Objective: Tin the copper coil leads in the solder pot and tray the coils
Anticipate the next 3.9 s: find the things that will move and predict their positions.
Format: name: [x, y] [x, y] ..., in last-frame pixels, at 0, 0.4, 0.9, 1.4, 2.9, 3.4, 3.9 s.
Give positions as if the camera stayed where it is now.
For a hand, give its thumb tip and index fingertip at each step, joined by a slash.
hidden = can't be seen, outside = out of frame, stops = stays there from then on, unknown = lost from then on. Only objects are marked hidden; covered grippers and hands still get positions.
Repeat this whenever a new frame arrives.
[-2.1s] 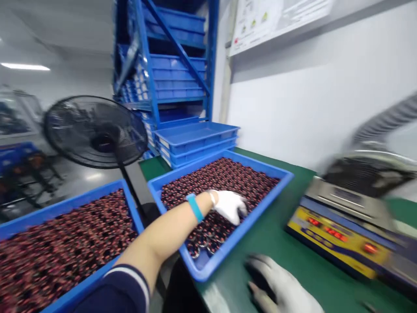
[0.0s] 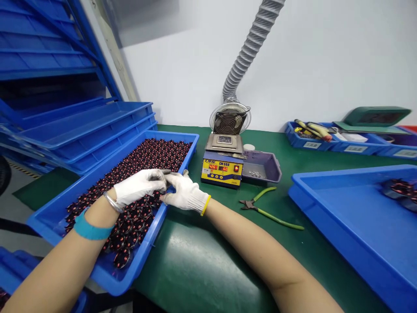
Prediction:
black and copper wound coil: [167, 184] [165, 179] [170, 177] [174, 176] [171, 184] [176, 178] [232, 123]
left hand: [168, 184]/[164, 187] [155, 156]/[162, 161] [167, 179]/[173, 164] [173, 174]/[172, 167] [166, 174]/[157, 182] [125, 141]/[127, 158] [194, 216]/[193, 203]
right hand: [161, 197]/[159, 183] [167, 183]/[162, 170] [172, 171]/[172, 163] [170, 170]/[175, 169] [166, 194]/[174, 189] [172, 189]/[176, 180] [230, 122]/[231, 126]

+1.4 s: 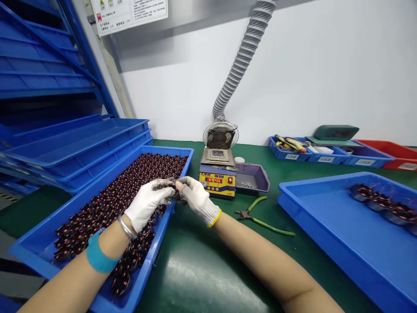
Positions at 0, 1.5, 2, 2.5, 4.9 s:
black and copper wound coil: [175, 190] [173, 198] [177, 192] [224, 141] [373, 195]
left hand: [174, 188]/[173, 182] [170, 189]/[159, 197] [130, 158]/[131, 174] [195, 230]/[192, 217] unknown
right hand: [172, 184]/[175, 183] [170, 208]/[176, 203] [174, 203]/[177, 194] [222, 139]/[223, 142] [355, 198]/[376, 207]

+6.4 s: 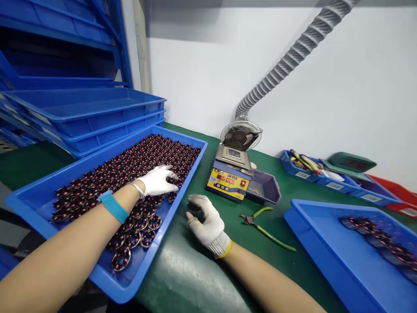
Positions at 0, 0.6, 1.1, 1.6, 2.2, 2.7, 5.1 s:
black and copper wound coil: [171, 197] [185, 192] [197, 197] [193, 199] [244, 167] [245, 138] [367, 236]
left hand: [177, 186]/[177, 177] [196, 176]/[194, 181] [208, 198]/[206, 176] [176, 150]/[182, 153] [201, 221]/[201, 203] [199, 221]/[201, 205] [179, 174]/[177, 167]
right hand: [191, 213]/[189, 199] [179, 205]/[195, 180] [192, 203]/[194, 191] [191, 206]/[190, 190] [239, 168]/[240, 166] [244, 134]/[247, 137] [365, 232]/[376, 241]

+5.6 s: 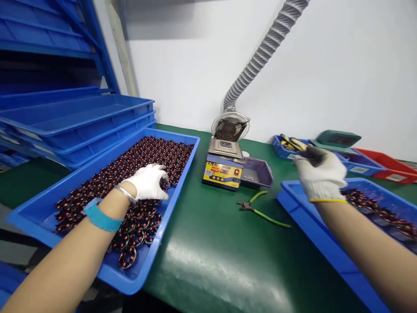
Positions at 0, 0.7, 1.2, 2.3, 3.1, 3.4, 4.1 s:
black and copper wound coil: hidden [167, 194] [167, 193] [201, 191] [195, 195] [197, 191] [241, 129]
left hand: [165, 195]/[167, 182] [167, 183]/[164, 180] [174, 186]/[171, 188] [197, 186]/[193, 176] [192, 175]/[188, 174] [175, 156]/[172, 155] [196, 213]/[197, 199]
right hand: [292, 157]/[303, 148] [190, 199]/[190, 186] [190, 202]/[188, 191] [185, 196]/[190, 179] [182, 201]/[186, 184] [186, 196]/[191, 178] [235, 130]/[237, 132]

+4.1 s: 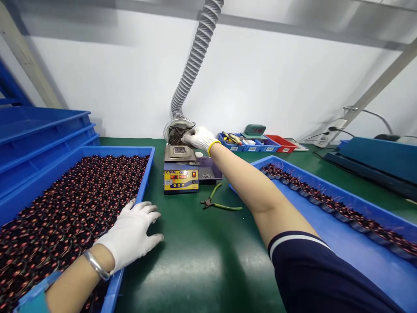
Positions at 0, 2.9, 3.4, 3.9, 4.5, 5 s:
black and copper wound coil: hidden hidden hidden [126, 213] [163, 211] [185, 160]
left hand: [161, 232]/[160, 215] [115, 204]/[116, 188] [118, 227]/[116, 215] [126, 221]/[127, 215] [153, 218]/[156, 199] [162, 227]/[164, 207]
right hand: [183, 137]/[186, 137] [278, 171]/[290, 169] [199, 167]/[203, 155] [162, 220]/[160, 210] [161, 223]/[152, 201] [181, 154]/[184, 150]

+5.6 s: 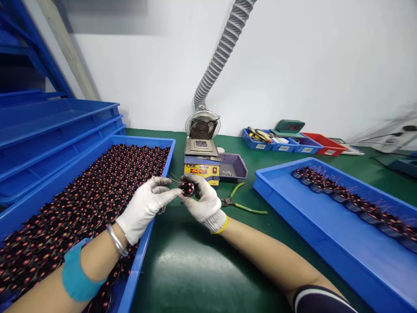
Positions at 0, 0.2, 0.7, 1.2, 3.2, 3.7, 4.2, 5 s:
black and copper wound coil: [187, 188] [184, 195] [193, 184] [212, 128] [255, 139] [337, 198] hidden hidden
left hand: [181, 188]/[172, 181] [179, 188]/[173, 186] [163, 179]/[162, 178] [184, 238]/[187, 221] [183, 238]/[184, 218] unknown
right hand: [181, 193]/[184, 176] [178, 200]/[181, 181] [185, 189]/[190, 170] [208, 129]/[211, 131] [253, 138]/[257, 136] [331, 196]/[341, 198] [310, 159]/[328, 156] [175, 224]/[172, 208]

